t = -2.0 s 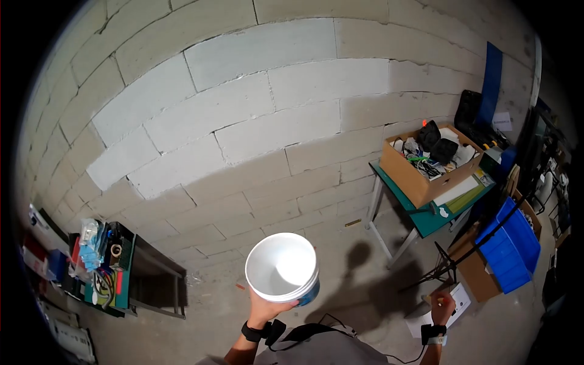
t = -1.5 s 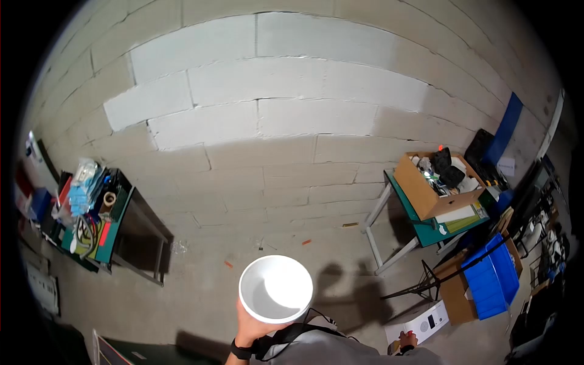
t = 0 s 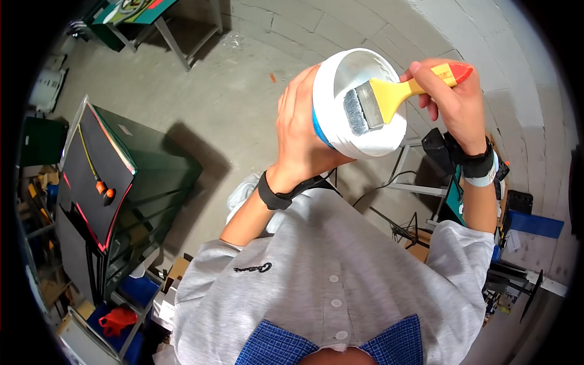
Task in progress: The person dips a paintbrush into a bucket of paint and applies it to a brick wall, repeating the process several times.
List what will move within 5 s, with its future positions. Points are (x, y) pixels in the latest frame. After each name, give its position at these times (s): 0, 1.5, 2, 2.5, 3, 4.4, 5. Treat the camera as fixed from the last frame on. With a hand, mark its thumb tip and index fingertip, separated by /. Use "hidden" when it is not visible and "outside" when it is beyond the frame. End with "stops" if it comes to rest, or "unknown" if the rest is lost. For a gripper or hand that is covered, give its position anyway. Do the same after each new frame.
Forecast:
white plastic paint bucket: (359, 103) (492, 97) (484, 69) (444, 13) (449, 15) (470, 46) outside
yellow paintbrush with red tip: (400, 93) (515, 128) (526, 92) hidden hidden hidden hidden
left hand: (360, 139)/(333, 66) (488, 123)/(489, 75) (485, 89)/(478, 52) (448, 28)/(436, 0) (452, 27)/(442, 4) (473, 61)/(463, 35) (431, 10)/outside
right hand: (413, 62)/(406, 75) (527, 141)/(521, 132) (537, 107)/(531, 98) unknown

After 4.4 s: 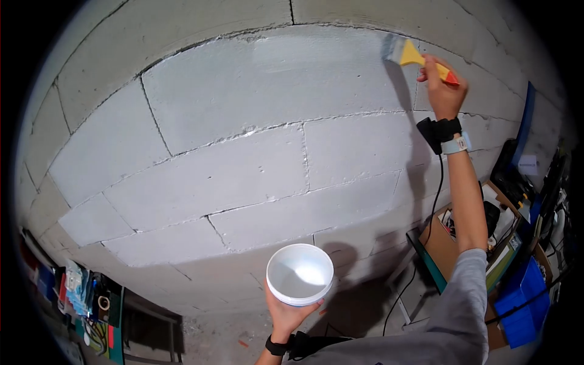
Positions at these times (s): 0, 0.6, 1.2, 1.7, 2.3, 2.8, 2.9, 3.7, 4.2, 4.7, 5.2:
white plastic paint bucket: (300, 276) (211, 276) (266, 263) (225, 284) (237, 278) (261, 274) (251, 276) (250, 276) (229, 287) (241, 279) (263, 280)
yellow paintbrush with red tip: (418, 57) (171, 79) (393, 55) (308, 57) (289, 47) (387, 55) (343, 59) (384, 59) (253, 97) (260, 91) (412, 80)
left hand: (321, 298)/(281, 269) (227, 297)/(198, 269) (286, 284)/(252, 257) (241, 306)/(210, 278) (254, 301)/(225, 272) (278, 299)/(246, 266) (268, 301)/(236, 268) (268, 298)/(235, 270) (244, 309)/(213, 279) (258, 301)/(227, 271) (281, 303)/(251, 272)
right hand: (422, 55)/(417, 52) (167, 79)/(171, 73) (404, 50)/(402, 49) (298, 55)/(306, 53) (293, 36)/(296, 34) (384, 52)/(386, 49) (336, 58)/(340, 56) (393, 51)/(395, 50) (248, 104)/(249, 98) (267, 89)/(266, 87) (411, 74)/(416, 74)

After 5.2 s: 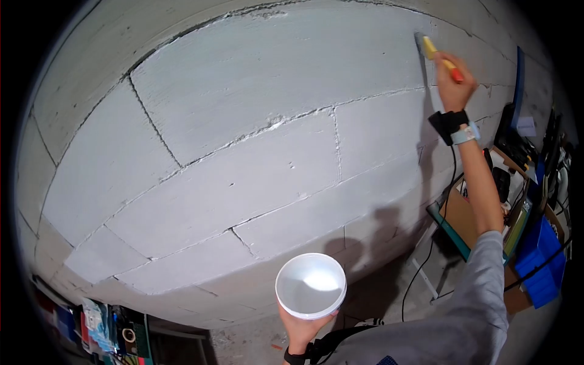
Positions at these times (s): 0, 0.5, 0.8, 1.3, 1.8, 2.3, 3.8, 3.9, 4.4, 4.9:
white plastic paint bucket: (311, 287) (265, 299) (286, 291) (282, 299) (220, 323) (230, 314) (287, 307) (306, 305) (371, 282) (316, 294)
yellow paintbrush with red tip: (438, 57) (243, 104) (348, 51) (433, 40) (240, 59) (250, 58) (231, 90) (212, 107) (461, 50) (307, 93)
left hand: (335, 308)/(295, 281) (291, 320)/(249, 293) (313, 311)/(271, 287) (309, 317)/(267, 295) (242, 339)/(213, 316) (251, 330)/(224, 308) (308, 330)/(266, 298) (330, 326)/(284, 298) (397, 300)/(349, 279) unknown
right hand: (437, 51)/(441, 51) (246, 107)/(249, 99) (359, 49)/(361, 47) (429, 31)/(433, 32) (227, 64)/(237, 51) (271, 74)/(253, 70) (228, 97)/(227, 88) (210, 110)/(207, 102) (461, 47)/(462, 45) (302, 95)/(305, 88)

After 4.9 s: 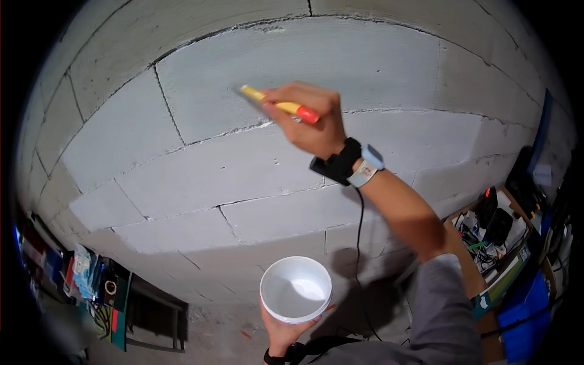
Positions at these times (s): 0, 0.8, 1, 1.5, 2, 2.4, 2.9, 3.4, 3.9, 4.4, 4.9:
white plastic paint bucket: (272, 281) (211, 271) (225, 268) (255, 275) (225, 281) (230, 276) (244, 277) (207, 278) (229, 274) (255, 268) (223, 280)
yellow paintbrush with red tip: (272, 101) (238, 110) (170, 140) (414, 65) (217, 85) (207, 71) (429, 58) (264, 90) (205, 116) (425, 89) (427, 84)
right hand: (268, 102)/(270, 97) (235, 111)/(237, 107) (166, 136)/(164, 132) (416, 61)/(419, 58) (216, 95)/(210, 86) (208, 66)/(209, 62) (428, 53)/(432, 51) (252, 97)/(258, 89) (205, 119)/(205, 115) (431, 86)/(435, 84) (426, 74)/(428, 75)

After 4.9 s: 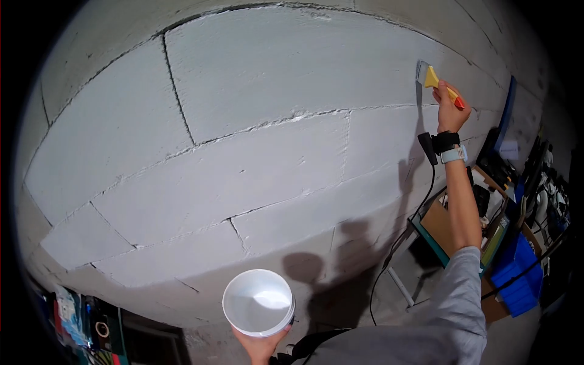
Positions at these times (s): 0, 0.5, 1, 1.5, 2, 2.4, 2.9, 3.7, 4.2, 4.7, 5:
white plastic paint bucket: (259, 303) (252, 304) (231, 312) (265, 291) (345, 259) (348, 261) (319, 273) (286, 278) (268, 287) (259, 301) (263, 299)
yellow paintbrush with red tip: (439, 85) (347, 103) (350, 64) (358, 53) (456, 71) (376, 37) (437, 67) (288, 45) (274, 91) (335, 138) (320, 83)
left hand: (289, 323)/(245, 300) (274, 331)/(235, 296) (257, 334)/(222, 306) (293, 314)/(245, 286) (369, 283)/(323, 251) (370, 287)/(323, 254) (343, 300)/(298, 264) (309, 304)/(263, 267) (292, 310)/(250, 275) (282, 329)/(245, 288) (282, 324)/(247, 290)
right hand: (440, 78)/(439, 78) (349, 102)/(347, 96) (360, 60)/(357, 56) (351, 47)/(352, 44) (459, 64)/(459, 64) (370, 44)/(371, 39) (440, 65)/(439, 63) (291, 65)/(288, 56) (283, 109)/(279, 107) (343, 145)/(340, 142) (329, 98)/(324, 96)

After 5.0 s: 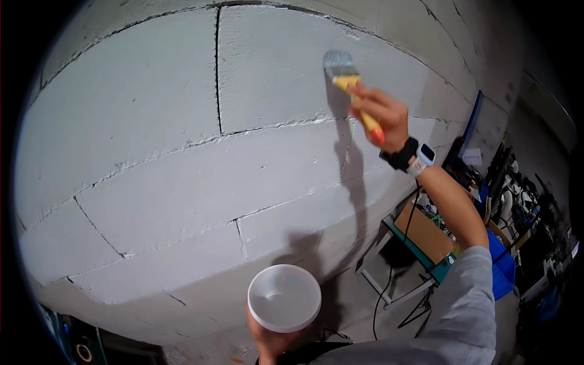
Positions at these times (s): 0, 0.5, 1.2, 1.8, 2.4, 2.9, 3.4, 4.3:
white plastic paint bucket: (285, 298) (300, 288) (315, 275) (319, 273) (334, 263) (351, 254) (340, 261) (275, 293)
yellow paintbrush with red tip: (352, 92) (373, 151) (417, 69) (405, 136) (440, 88) (427, 88) (401, 105) (367, 123)
left hand: (307, 321)/(266, 292) (317, 305)/(282, 283) (340, 295)/(294, 269) (346, 293)/(298, 268) (357, 283)/(311, 261) (374, 273)/(329, 250) (365, 278)/(319, 259) (302, 312)/(251, 288)
right hand: (357, 106)/(356, 104) (376, 161)/(374, 156) (413, 85)/(412, 78) (407, 144)/(407, 142) (437, 92)/(438, 88) (427, 93)/(427, 89) (402, 117)/(402, 115) (371, 139)/(368, 134)

